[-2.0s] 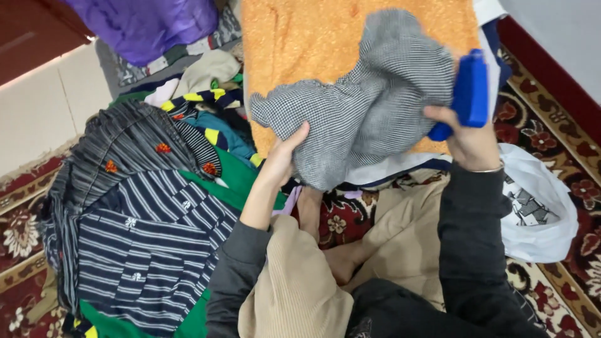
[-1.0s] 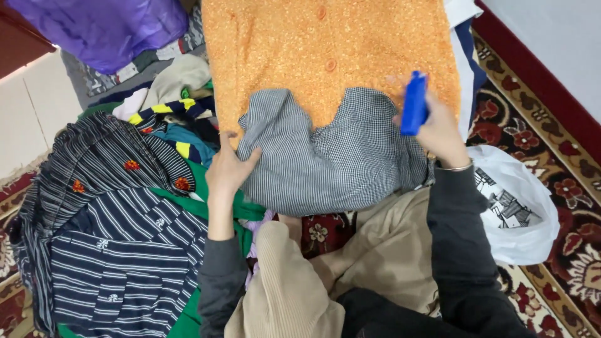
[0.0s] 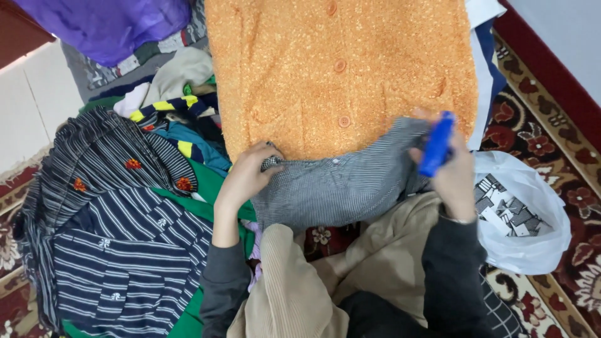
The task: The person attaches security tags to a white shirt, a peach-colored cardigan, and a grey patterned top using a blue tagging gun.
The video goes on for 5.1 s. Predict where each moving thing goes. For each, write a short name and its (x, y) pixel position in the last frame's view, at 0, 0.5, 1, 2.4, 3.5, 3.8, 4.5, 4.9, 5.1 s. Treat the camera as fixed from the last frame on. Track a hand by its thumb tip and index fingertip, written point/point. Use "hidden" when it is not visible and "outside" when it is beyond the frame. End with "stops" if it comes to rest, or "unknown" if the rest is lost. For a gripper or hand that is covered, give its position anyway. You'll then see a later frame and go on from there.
grey checked top: (338, 188) (379, 175) (349, 160) (362, 176) (355, 170) stops
blue tagging gun: (437, 145) (556, 170) (410, 107) (390, 122) (369, 119) (354, 125) (357, 121) stops
left hand: (283, 169)/(284, 160) (289, 150)/(294, 155) (282, 106)/(272, 88) (353, 138)/(346, 137) (342, 123)/(342, 126) (342, 125)/(343, 126) (345, 125)/(344, 122) (341, 122)/(341, 124) (339, 118)/(340, 120)
right hand: (409, 152)/(431, 126) (513, 140)/(577, 117) (414, 124)/(420, 96) (373, 116)/(368, 119) (355, 127)/(362, 113) (344, 135)/(353, 121) (340, 125)/(354, 122) stops

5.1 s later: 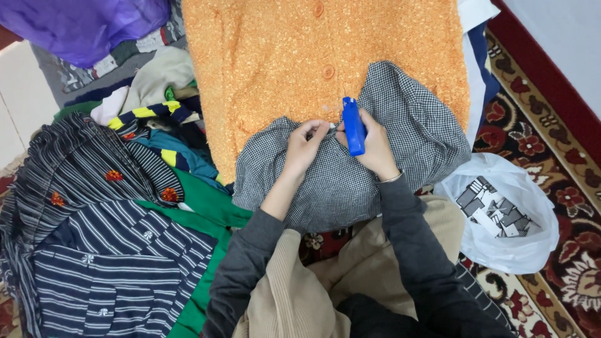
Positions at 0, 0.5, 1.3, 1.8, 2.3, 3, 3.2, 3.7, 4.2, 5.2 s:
grey checked top: (346, 174) (342, 173) (341, 174) (343, 174) (355, 155) (330, 151) stops
blue tagging gun: (353, 127) (347, 123) (342, 127) (357, 128) (469, 181) (531, 245) (538, 249) (504, 237) (494, 226) (512, 232)
left hand: (329, 124)/(331, 126) (329, 121)/(331, 120) (329, 120)/(330, 119) (330, 121)/(332, 120) (335, 128)/(336, 129) (415, 176)/(426, 174) (452, 212)/(457, 211) (465, 197)/(465, 196) (454, 197)/(458, 191) (502, 180)/(479, 202)
right hand: (332, 132)/(343, 126) (328, 128)/(342, 125) (324, 132)/(339, 128) (340, 130)/(347, 126) (440, 173)/(449, 168) (523, 222)/(518, 222) (532, 228)/(529, 233) (496, 219)/(497, 223) (480, 209)/(481, 209) (486, 223)/(494, 220)

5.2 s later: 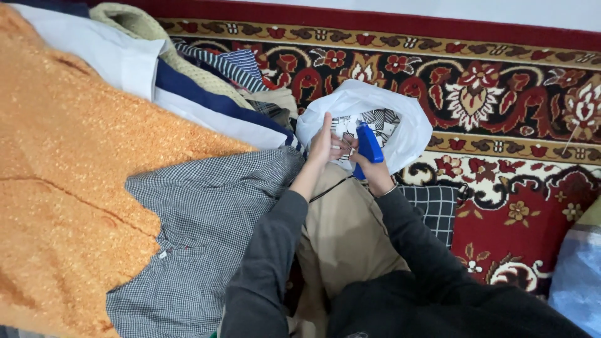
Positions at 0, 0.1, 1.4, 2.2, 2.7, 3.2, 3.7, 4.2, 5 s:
grey checked top: (207, 230) (207, 230) (207, 230) (207, 230) (207, 230) (207, 230) (220, 246) (230, 258) (230, 258)
blue tagging gun: (368, 146) (365, 150) (323, 179) (281, 243) (257, 255) (211, 269) (192, 252) (183, 265) (187, 267)
black and white striped tag: hidden (338, 149) (269, 181) (233, 240) (219, 268) (188, 277) (174, 266) (164, 280) (169, 282)
left hand: (327, 113)/(339, 136) (334, 121)/(334, 133) (268, 183)/(258, 167) (243, 237)/(233, 224) (217, 275)/(215, 257) (157, 278)/(161, 266) (151, 272)/(138, 265) (141, 267)/(145, 261) (140, 267)/(146, 259)
right hand: (347, 158)/(351, 150) (343, 162)/(346, 153) (310, 177)/(296, 166) (268, 245)/(257, 247) (242, 258)/(240, 272) (196, 277)/(194, 285) (178, 257)/(165, 263) (168, 272)/(171, 285) (171, 279)/(185, 291)

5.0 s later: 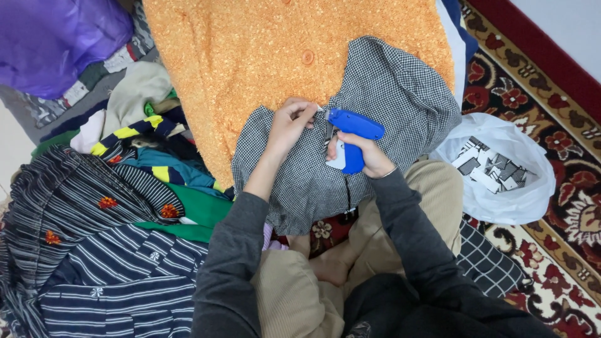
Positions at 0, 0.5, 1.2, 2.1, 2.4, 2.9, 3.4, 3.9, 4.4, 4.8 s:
blue tagging gun: (354, 132) (353, 131) (353, 137) (360, 140) (361, 140) (361, 142) (355, 147) (353, 145) (357, 140) (359, 136)
black and white striped tag: (330, 132) (329, 132) (328, 137) (332, 142) stops
left hand: (317, 106)/(316, 106) (324, 114)/(318, 107) (323, 112)/(321, 113) (329, 118)/(316, 115) (332, 124)/(326, 120) (330, 125)/(325, 117) (330, 126)/(325, 118) (324, 133)/(321, 121) (323, 132)/(321, 122) (326, 128)/(322, 119)
right hand: (336, 131)/(330, 150) (334, 130)/(328, 147) (334, 134)/(326, 156) (343, 137)/(337, 152) (343, 138)/(339, 150) (344, 138)/(339, 157) (334, 144)/(332, 158) (325, 146)/(330, 147) (332, 140)/(334, 151) (340, 132)/(332, 154)

